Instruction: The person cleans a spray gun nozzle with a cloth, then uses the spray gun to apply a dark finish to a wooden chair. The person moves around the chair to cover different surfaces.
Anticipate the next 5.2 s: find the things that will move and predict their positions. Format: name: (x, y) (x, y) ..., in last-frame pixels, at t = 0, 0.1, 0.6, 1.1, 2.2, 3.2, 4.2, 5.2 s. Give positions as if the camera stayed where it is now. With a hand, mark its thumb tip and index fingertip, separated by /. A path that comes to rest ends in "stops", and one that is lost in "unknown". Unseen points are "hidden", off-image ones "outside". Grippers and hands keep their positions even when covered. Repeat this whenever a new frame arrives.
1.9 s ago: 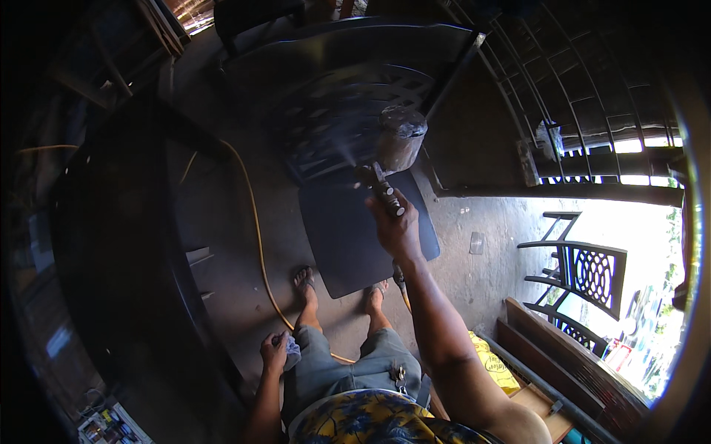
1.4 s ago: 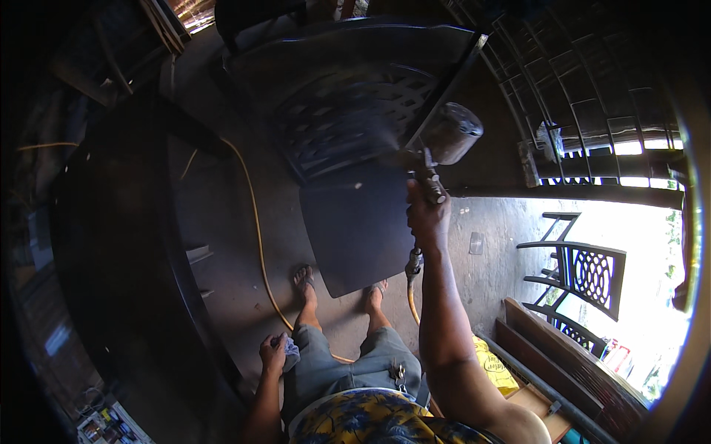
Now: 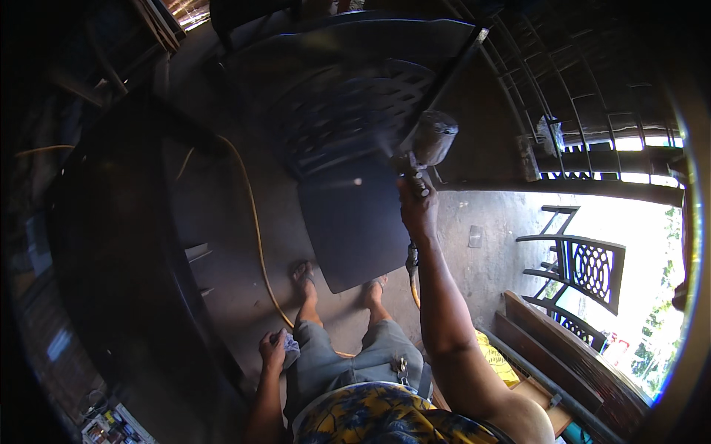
metal spray gun with paint cup: (421, 158) (404, 159) (356, 169) (410, 163) (378, 156) (431, 140) (473, 136) (384, 111)
right hand: (400, 182)/(405, 182) (385, 187)/(391, 186) (348, 200)/(353, 194) (391, 184)/(397, 183) (361, 199)/(367, 194) (402, 171)/(405, 172) (431, 154)/(435, 155) (362, 165)/(371, 163)

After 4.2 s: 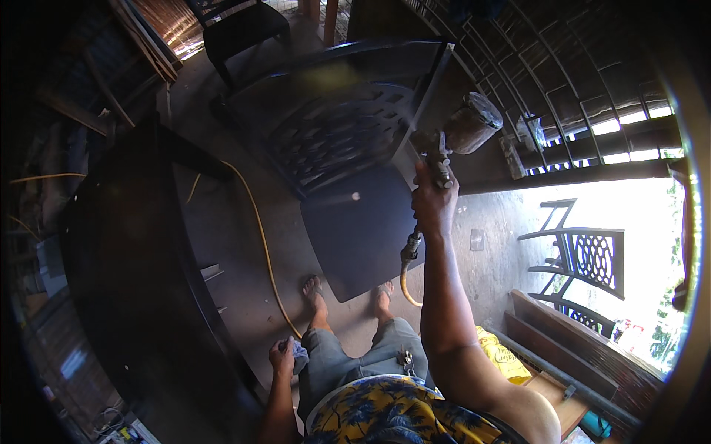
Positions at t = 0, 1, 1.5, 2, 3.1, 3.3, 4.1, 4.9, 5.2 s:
metal spray gun with paint cup: (451, 144) (366, 133) (335, 181) (372, 190) (450, 223) (479, 262) (426, 283) (403, 288) (455, 283)
crumpled purple-grey cloth: (299, 354) (298, 355) (300, 359) (299, 362) (329, 349) (325, 346) (338, 381) (337, 383) (396, 393)
left hand: (289, 336)/(290, 341) (287, 339)/(290, 345) (291, 343)/(290, 349) (290, 346)/(290, 351) (321, 333)/(321, 336) (321, 332)/(318, 335) (329, 370)/(331, 370) (330, 371)/(331, 372) (400, 384)/(398, 362)
right hand: (414, 166)/(418, 166) (351, 182)/(360, 179) (331, 215)/(339, 206) (359, 213)/(367, 206) (436, 247)/(439, 245) (461, 275)/(464, 277) (413, 305)/(420, 308) (391, 314)/(396, 312) (439, 290)/(437, 296)

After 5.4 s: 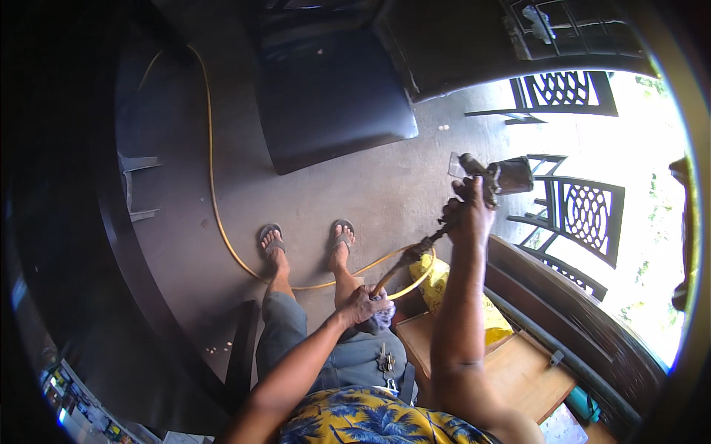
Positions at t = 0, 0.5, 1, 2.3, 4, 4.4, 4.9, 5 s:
metal spray gun with paint cup: (491, 178) (573, 204) (491, 180) (344, 181) (441, 146) (356, 147) (407, 146) (441, 146)
crumpled purple-grey cloth: (381, 313) (252, 276) (175, 261) (246, 227) (284, 265) (265, 269) stops
yellow air hose: (372, 294) (263, 260) (165, 261) (236, 235) (244, 255) (236, 261) stops
left hand: (389, 305)/(386, 300) (258, 263)/(252, 259) (180, 270)/(164, 258) (269, 247)/(251, 235) (269, 254)/(257, 237) (251, 258)/(239, 242) stops
right hand: (474, 178)/(468, 181) (554, 211)/(544, 211) (473, 198)/(465, 199) (331, 220)/(343, 219) (424, 165)/(427, 172) (344, 181)/(351, 179) (389, 164)/(393, 181) (422, 158)/(424, 174)

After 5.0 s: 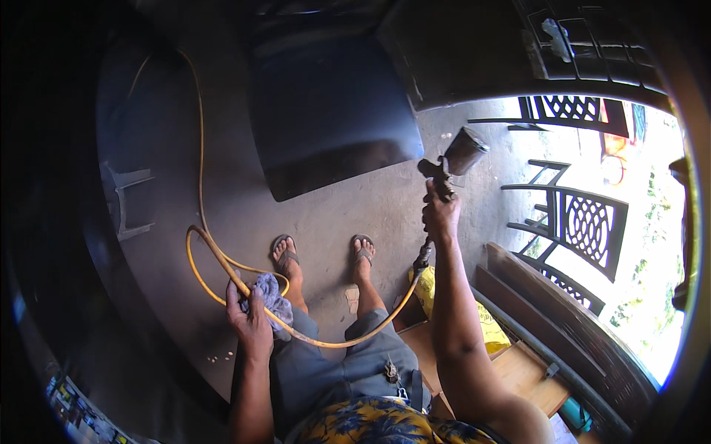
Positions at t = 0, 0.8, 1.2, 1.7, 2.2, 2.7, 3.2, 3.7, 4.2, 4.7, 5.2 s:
metal spray gun with paint cup: (448, 169) (322, 172) (397, 156) (453, 156) (323, 160) (425, 143) (428, 135) (311, 150) (412, 134) (418, 123) (303, 138)
crumpled purple-grey cloth: (271, 302) (266, 309) (266, 307) (270, 302) (259, 312) (257, 304) (269, 290) (241, 286) (248, 282) (253, 280) (245, 283)
yellow air hose: (233, 277) (228, 283) (227, 281) (230, 279) (222, 287) (215, 279) (224, 262) (210, 254) (214, 251) (218, 246) (215, 252)
left hand: (255, 291)/(240, 274) (250, 299)/(235, 281) (249, 298)/(233, 279) (255, 294)/(238, 274) (245, 301)/(230, 285) (240, 295)/(223, 276) (249, 276)/(231, 258) (230, 269)/(218, 253) (234, 267)/(221, 249) (240, 266)/(226, 245) (235, 269)/(224, 252)
right hand: (427, 182)/(428, 198) (312, 208)/(320, 203) (375, 178)/(381, 194) (430, 163)/(427, 182) (313, 196)/(322, 202) (403, 156)/(404, 174) (406, 151)/(407, 168) (301, 186)/(307, 182) (390, 151)/(392, 170) (395, 144)/(396, 158) (298, 173)/(305, 165)

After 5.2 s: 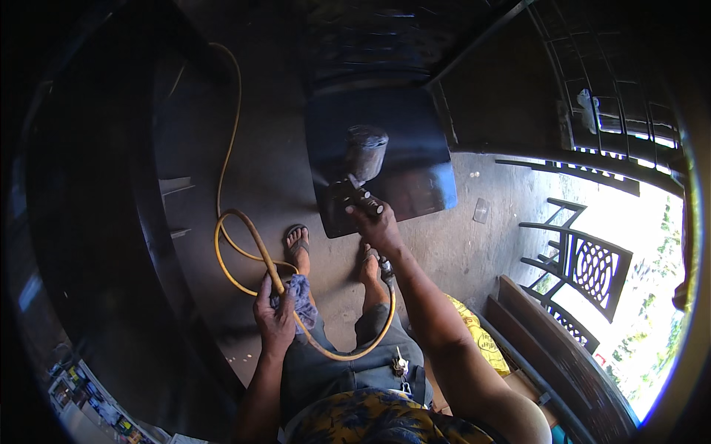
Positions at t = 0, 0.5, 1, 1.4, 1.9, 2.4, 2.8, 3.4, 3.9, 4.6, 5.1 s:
metal spray gun with paint cup: (358, 176) (468, 177) (398, 161) (394, 153) (467, 168) (358, 165) (424, 144) (428, 139) (388, 133) (420, 127) (386, 123)
crumpled purple-grey cloth: (298, 301) (302, 297) (307, 298) (306, 297) (305, 293) (308, 296) (301, 291) (303, 290) (301, 290) (309, 291) (302, 292)
yellow air hose: (272, 271) (273, 268) (279, 269) (275, 267) (276, 263) (277, 265) (269, 262) (272, 261) (268, 260) (280, 259) (270, 261)
left hand: (291, 288)/(280, 272) (293, 285)/(277, 264) (297, 286)/(283, 267) (295, 286)/(279, 266) (297, 281)/(281, 260) (298, 284)/(282, 265) (290, 280)/(274, 261) (294, 278)/(277, 257) (289, 276)/(272, 256) (303, 280)/(289, 258) (291, 279)/(275, 261)
right hand: (351, 209)/(356, 200) (449, 185)/(446, 200) (382, 186)/(386, 188) (379, 176)/(382, 180) (446, 177)/(443, 193) (352, 198)/(357, 189) (405, 160)/(405, 169) (408, 156)/(409, 164) (372, 156)/(375, 159) (400, 145)/(401, 150) (370, 145)/(372, 147)

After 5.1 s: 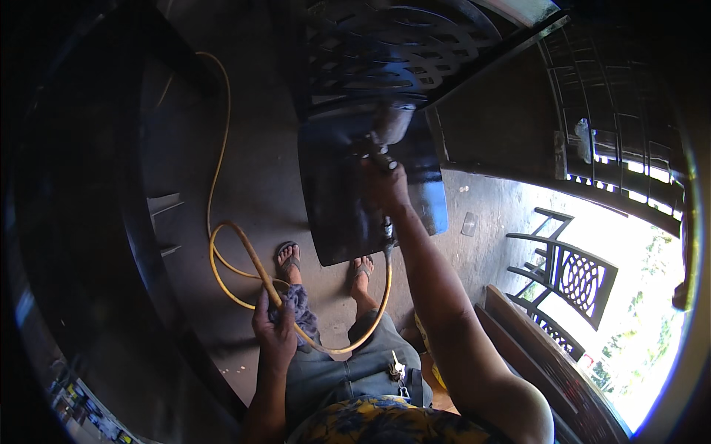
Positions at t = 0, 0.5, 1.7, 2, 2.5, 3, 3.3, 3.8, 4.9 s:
metal spray gun with paint cup: (382, 142) (458, 138) (366, 140) (351, 136) (419, 89) hidden (534, 8) (443, 78) (608, 106)
crumpled purple-grey cloth: (300, 313) (298, 309) (283, 313) (287, 319) (282, 324) (275, 331) (285, 338) (316, 341) (321, 326)
yellow air hose: (268, 283) (265, 281) (252, 287) (254, 289) (244, 297) (230, 302) (240, 308) (270, 322) (278, 296)
left hand: (288, 301)/(272, 282) (290, 299)/(275, 278) (274, 304)/(259, 285) (276, 308)/(264, 291) (269, 315)/(253, 293) (258, 321)/(241, 297) (270, 330)/(252, 307) (302, 336)/(281, 319) (310, 318)/(291, 295)
right hand: (365, 165)/(367, 166) (432, 145)/(433, 141) (348, 165)/(351, 161) (328, 168)/(338, 164) (361, 168)/(376, 163) (586, 203)/(595, 148) (500, 88)/(485, 119) (422, 131)/(418, 127) (572, 110)/(567, 107)

